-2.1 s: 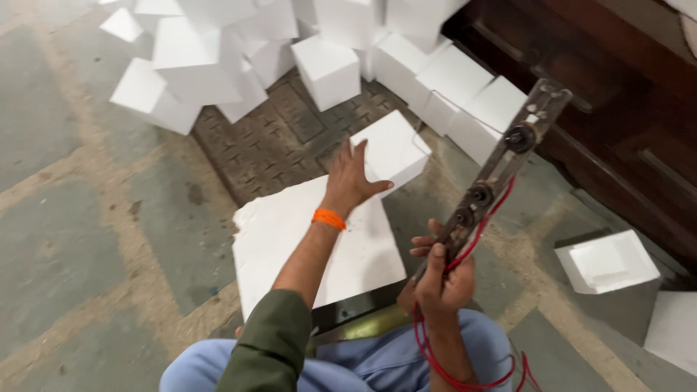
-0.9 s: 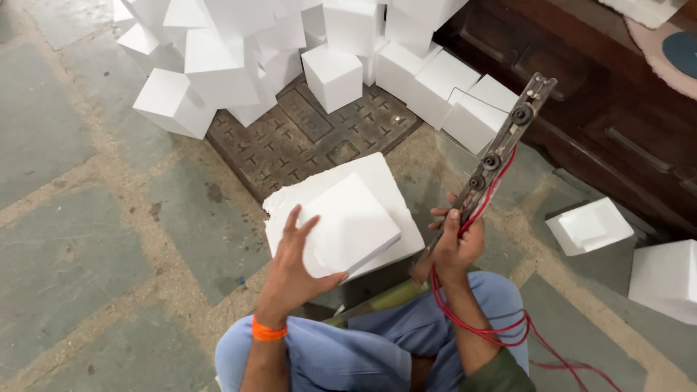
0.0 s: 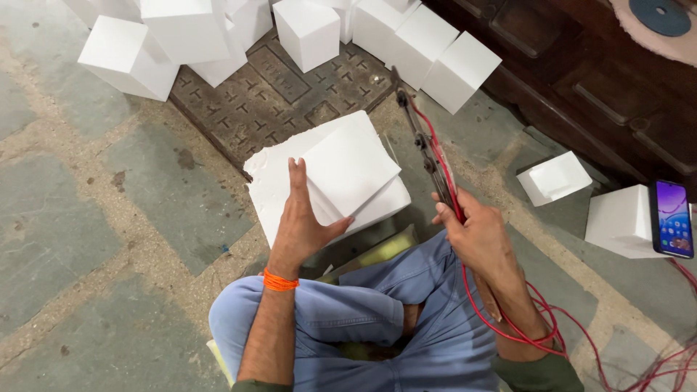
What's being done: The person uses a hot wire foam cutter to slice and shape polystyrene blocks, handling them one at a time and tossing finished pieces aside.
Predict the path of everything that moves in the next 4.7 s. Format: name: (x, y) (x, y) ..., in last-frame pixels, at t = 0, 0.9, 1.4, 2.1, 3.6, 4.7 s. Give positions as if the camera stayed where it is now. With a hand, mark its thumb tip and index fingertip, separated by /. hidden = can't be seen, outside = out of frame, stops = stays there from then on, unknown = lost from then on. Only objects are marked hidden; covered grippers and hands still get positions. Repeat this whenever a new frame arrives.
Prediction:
hot wire foam cutter with red cable: (433, 166) (425, 167) (410, 175) (392, 177) (353, 196) (334, 204)
left hand: (353, 224)/(296, 158) (351, 227)/(296, 157) (350, 229)/(294, 158) (350, 230)/(291, 157) (350, 229)/(289, 158) (341, 228)/(269, 159)
right hand: (439, 205)/(437, 189) (434, 212)/(433, 198) (422, 212)/(420, 194) (408, 218)/(404, 200) (380, 243)/(375, 226) (367, 254)/(357, 234)

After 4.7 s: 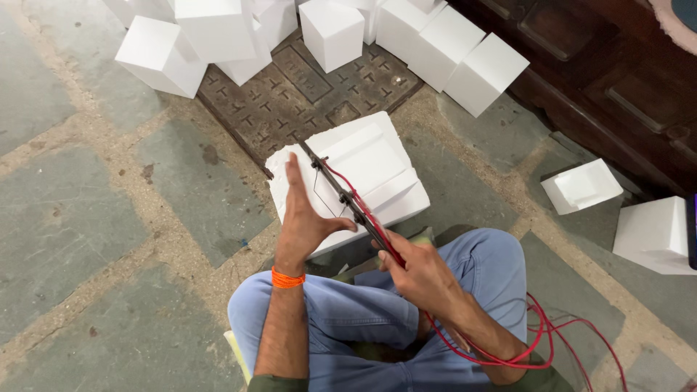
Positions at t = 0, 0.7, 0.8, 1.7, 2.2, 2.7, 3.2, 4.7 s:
hot wire foam cutter with red cable: (351, 203) (404, 134) (408, 132) (429, 136) (439, 136) (449, 136) (460, 136) (430, 150)
left hand: (356, 226)/(288, 156) (338, 187)/(310, 167) (344, 191)/(308, 168) (206, 306)/(166, 289) outside (290, 241)/(247, 210) (364, 249)/(336, 219) (371, 226)/(358, 210)
right hand: (381, 253)/(372, 233) (405, 187)/(402, 172) (406, 184)/(404, 170) (416, 189)/(412, 176) unknown

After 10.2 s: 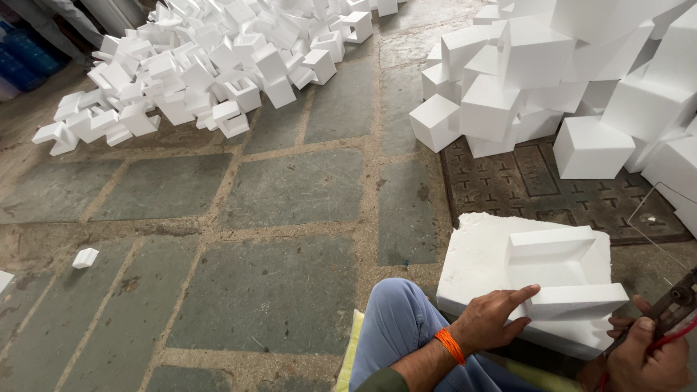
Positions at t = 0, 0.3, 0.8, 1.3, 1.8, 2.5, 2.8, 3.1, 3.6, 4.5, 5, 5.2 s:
hot wire foam cutter with red cable: (669, 311) (669, 313) (669, 312) (669, 312) (668, 312) (670, 313) (670, 313) (669, 313) (670, 312) (672, 309) (679, 324) (675, 320)
white polystyrene block: (560, 274) (560, 276) (561, 275) (561, 275) (560, 275) (561, 275) (561, 275) (561, 275) (561, 275) (559, 270) (558, 357) (487, 332)
left hand: (530, 324)/(536, 285) (530, 324)/(536, 285) (530, 324)/(537, 285) (530, 324)/(537, 285) (530, 324)/(536, 285) (530, 324)/(537, 285) (531, 324)/(537, 285) (530, 325)/(536, 286) (530, 324)/(537, 285) (536, 317)/(530, 284) (537, 313)/(540, 299) (446, 245)/(465, 244)
right hand: (644, 318)/(640, 318) (644, 318)/(640, 317) (645, 318)/(638, 317) (646, 318)/(641, 316) (645, 318)/(639, 318) (647, 318)/(639, 316) (648, 318)/(638, 320) (648, 319)/(640, 318) (647, 317)/(640, 315) (647, 318)/(642, 316) (660, 321)/(647, 311) (657, 324)/(654, 318)

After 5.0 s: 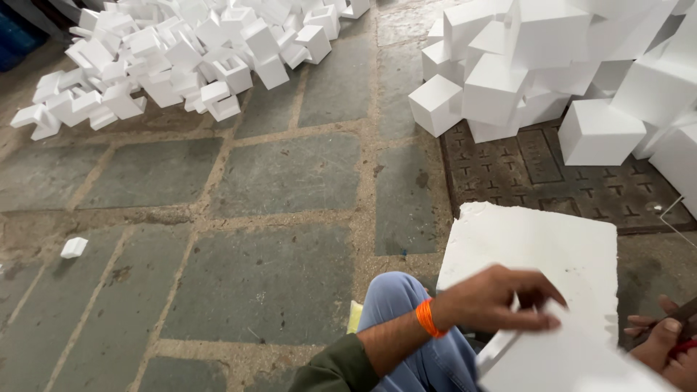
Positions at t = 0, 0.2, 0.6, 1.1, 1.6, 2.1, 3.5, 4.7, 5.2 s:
hot wire foam cutter with red cable: (681, 318) (678, 314) outside outside outside outside outside outside outside
white polystyrene block: (566, 357) (492, 330) hidden hidden hidden hidden hidden hidden hidden
white polystyrene block: hidden hidden hidden outside outside outside (650, 260) (638, 267) (633, 265)
left hand: (546, 312)/(548, 296) (451, 239)/(470, 237) (342, 138)/(333, 130) (580, 164)/(574, 155) outside outside (593, 305)/(601, 239) (578, 316)/(581, 227) (575, 314)/(581, 223)
right hand: (661, 315)/(648, 303) (660, 319)/(657, 312) (651, 321)/(649, 313) outside outside outside outside outside (693, 378)/outside

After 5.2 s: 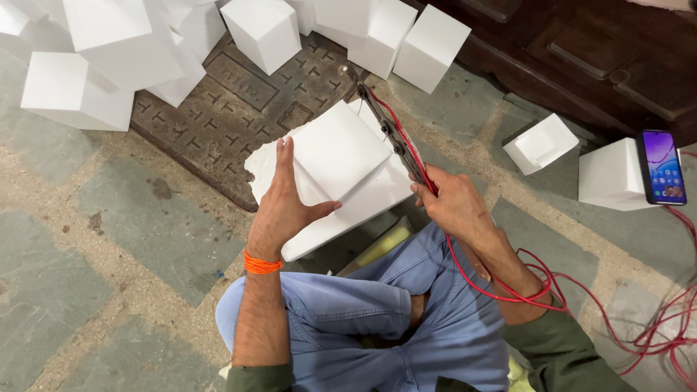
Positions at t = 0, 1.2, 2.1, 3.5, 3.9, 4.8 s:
hot wire foam cutter with red cable: (403, 150) (383, 163) (367, 173) (343, 186) (337, 190) (354, 183)
left hand: (340, 207)/(283, 136) (341, 210)/(285, 135) (342, 209)/(278, 135) (341, 209)/(274, 135) (342, 213)/(277, 138) (232, 180)/(180, 139)
right hand: (413, 186)/(412, 177) (397, 199)/(395, 189) (383, 211)/(382, 200) (366, 229)/(364, 213) (362, 233)/(360, 217) (376, 229)/(369, 214)

